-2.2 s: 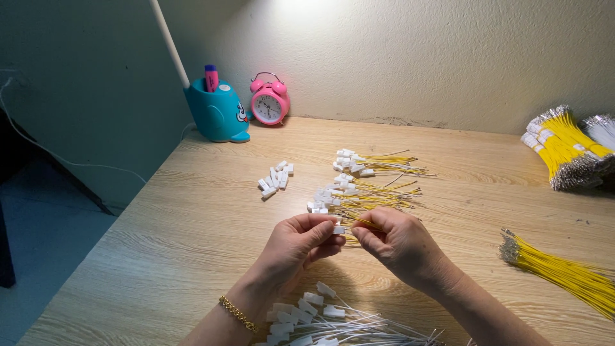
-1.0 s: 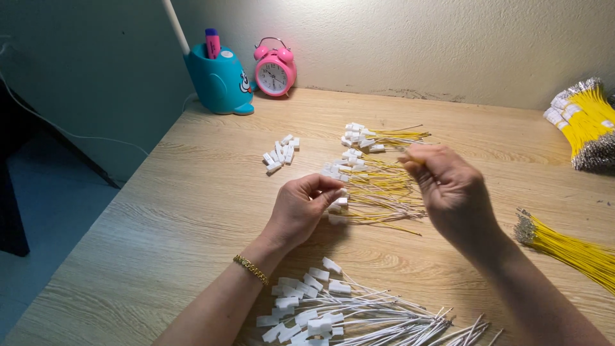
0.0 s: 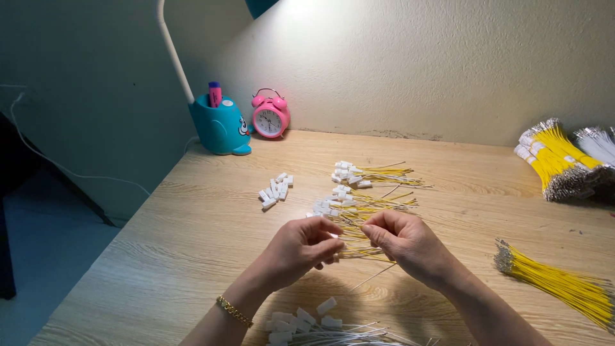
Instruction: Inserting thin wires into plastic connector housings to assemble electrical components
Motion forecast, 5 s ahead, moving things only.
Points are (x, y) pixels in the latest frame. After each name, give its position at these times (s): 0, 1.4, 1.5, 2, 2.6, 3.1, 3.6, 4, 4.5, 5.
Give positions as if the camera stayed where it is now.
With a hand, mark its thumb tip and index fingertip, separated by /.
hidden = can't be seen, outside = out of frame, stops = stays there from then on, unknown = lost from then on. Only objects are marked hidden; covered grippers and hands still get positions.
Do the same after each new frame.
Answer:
white connector with wire: (333, 236) (343, 240) (344, 241) (345, 243) (344, 242) (338, 234) (341, 236) (345, 242) (347, 242) (332, 227)
few thin yellow wires: (369, 224) (358, 232) (359, 232) (363, 226) (367, 223) (377, 228) (375, 230) (367, 235) (367, 236) (393, 192)
left hand: (344, 244)/(342, 241) (342, 235)/(346, 233) (344, 235)/(347, 232) (344, 232)/(346, 238) (345, 237)/(346, 238) (333, 228)/(336, 227) (335, 228)/(339, 233) (339, 232)/(342, 237) (343, 233)/(343, 234) (334, 220)/(332, 216)
right hand: (365, 230)/(365, 237) (353, 239)/(353, 241) (355, 239)/(356, 244) (360, 231)/(356, 238) (361, 230)/(361, 237) (365, 235)/(371, 243) (365, 236)/(371, 244) (361, 243)/(363, 245) (362, 243)/(357, 239) (390, 204)/(385, 193)

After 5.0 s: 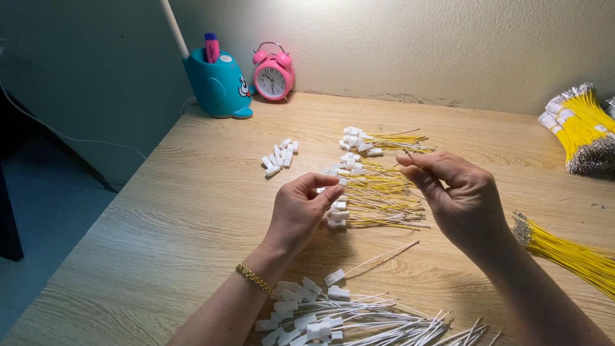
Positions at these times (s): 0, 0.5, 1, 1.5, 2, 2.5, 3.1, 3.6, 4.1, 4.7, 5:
white connector with wire: (336, 275) (339, 272) (342, 215) (344, 213) (345, 211) (348, 211) (351, 214) (351, 213) hidden hidden hidden
white connector with wire: (338, 293) (338, 293) (338, 293) (338, 293) (338, 293) (338, 293) (338, 293) (338, 293) (338, 293) (346, 259) (340, 217)
few thin yellow wires: (410, 160) (378, 199) (375, 210) (388, 204) (392, 201) (385, 203) (379, 207) (374, 205) (380, 187) (366, 207) (368, 208)
left hand: (341, 189)/(340, 185) (347, 281)/(334, 270) (352, 225)/(348, 223) (344, 211)/(349, 206) (338, 209)/(343, 197) (343, 208)/(346, 202) (345, 211)/(351, 205) (347, 210)/(350, 204) (346, 266)/(350, 240) (342, 262)/(339, 260) (337, 216)/(340, 215)
right hand: (407, 172)/(400, 161) (373, 206)/(376, 215) (371, 217)/(376, 227) (370, 215)/(372, 223) (373, 210)/(374, 215) (370, 213)/(371, 221) (368, 216)/(367, 214) (365, 213)/(363, 213) (382, 194)/(371, 183) (369, 212)/(361, 212) (370, 212)/(367, 217)

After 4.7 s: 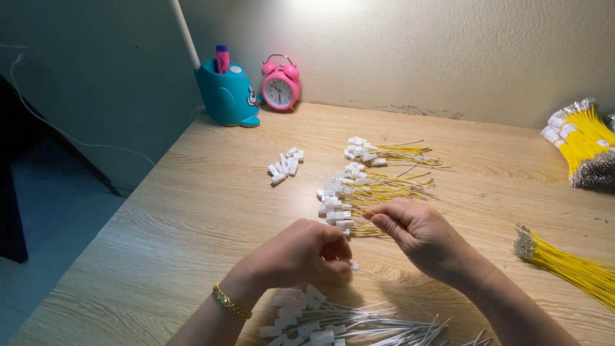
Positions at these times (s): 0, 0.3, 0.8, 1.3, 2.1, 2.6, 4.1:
white connector with wire: (350, 266) (345, 224) (346, 222) (349, 224) (352, 229) (353, 230) hidden
pile of connectors with yellow and white wires: (363, 195) (363, 195) (363, 195) (363, 195) (363, 195) (363, 195) (393, 135)
left hand: (346, 269)/(344, 267) (342, 223)/(345, 223) (342, 219)/(347, 215) (345, 225)/(343, 214) (352, 232)/(348, 223) (353, 232)/(350, 222) (382, 159)/(369, 124)
right hand: (373, 220)/(365, 220) (374, 221)/(371, 225) (376, 220)/(381, 230) (378, 223)/(382, 231) (371, 229)/(372, 232) (366, 227)/(368, 231) (393, 147)/(393, 131)

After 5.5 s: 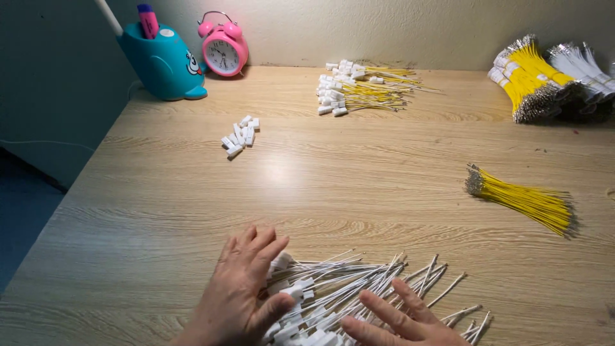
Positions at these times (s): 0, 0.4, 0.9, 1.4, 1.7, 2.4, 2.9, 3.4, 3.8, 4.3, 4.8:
white connector with wire: hidden hidden hidden hidden hidden (327, 171) (336, 157) (332, 154) stops
pile of connectors with white wires: (334, 303) (349, 251) (349, 234) stops
loose bundle of yellow wires: (519, 198) (519, 198) (513, 187) (513, 198) (518, 196) (530, 182) stops
small bunch of yellow wires: hidden hidden hidden hidden hidden (462, 134) (368, 141) stops
left hand: (290, 297)/(285, 239) (325, 218)/(327, 194) (327, 190)/(337, 180) (319, 196)/(331, 184) (324, 192)/(333, 183) (335, 177)/(340, 167) (344, 152)/(343, 153) (327, 152)/(332, 144) (327, 152)/(330, 144) (324, 146)/(330, 148) (324, 147)/(331, 148)
right hand: outside/(347, 334) (366, 291)/(340, 278) (455, 209)/(454, 173) (485, 201)/(494, 191) (496, 193)/(501, 192) (466, 147)/(447, 152) (355, 154)/(367, 162) (358, 150)/(367, 163) (358, 148)/(367, 162) (357, 149)/(371, 164) (358, 150)/(375, 162)

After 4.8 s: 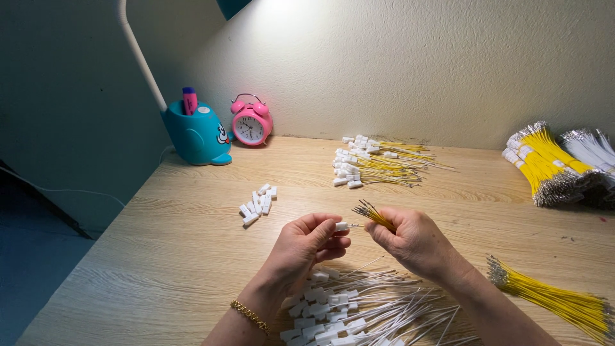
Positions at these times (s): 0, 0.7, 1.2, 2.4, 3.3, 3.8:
white connector with wire: (341, 227) (347, 231) (349, 231) (323, 208) stops
white connector with wire: hidden hidden hidden (315, 265) (303, 266) (317, 245)
small bunch of yellow wires: (377, 217) (372, 221) (372, 221) (379, 195) (367, 216) (366, 219)
left hand: (334, 222)/(340, 222) (343, 225)/(345, 221) (350, 226)/(352, 222) (332, 280)/(330, 260) (317, 280)/(316, 267) (321, 251)/(325, 241)
right hand: (367, 226)/(385, 240) (364, 232)/(368, 238) (367, 233)/(365, 236) (377, 202)/(376, 219) (363, 222)/(362, 232) (355, 231)/(355, 237)

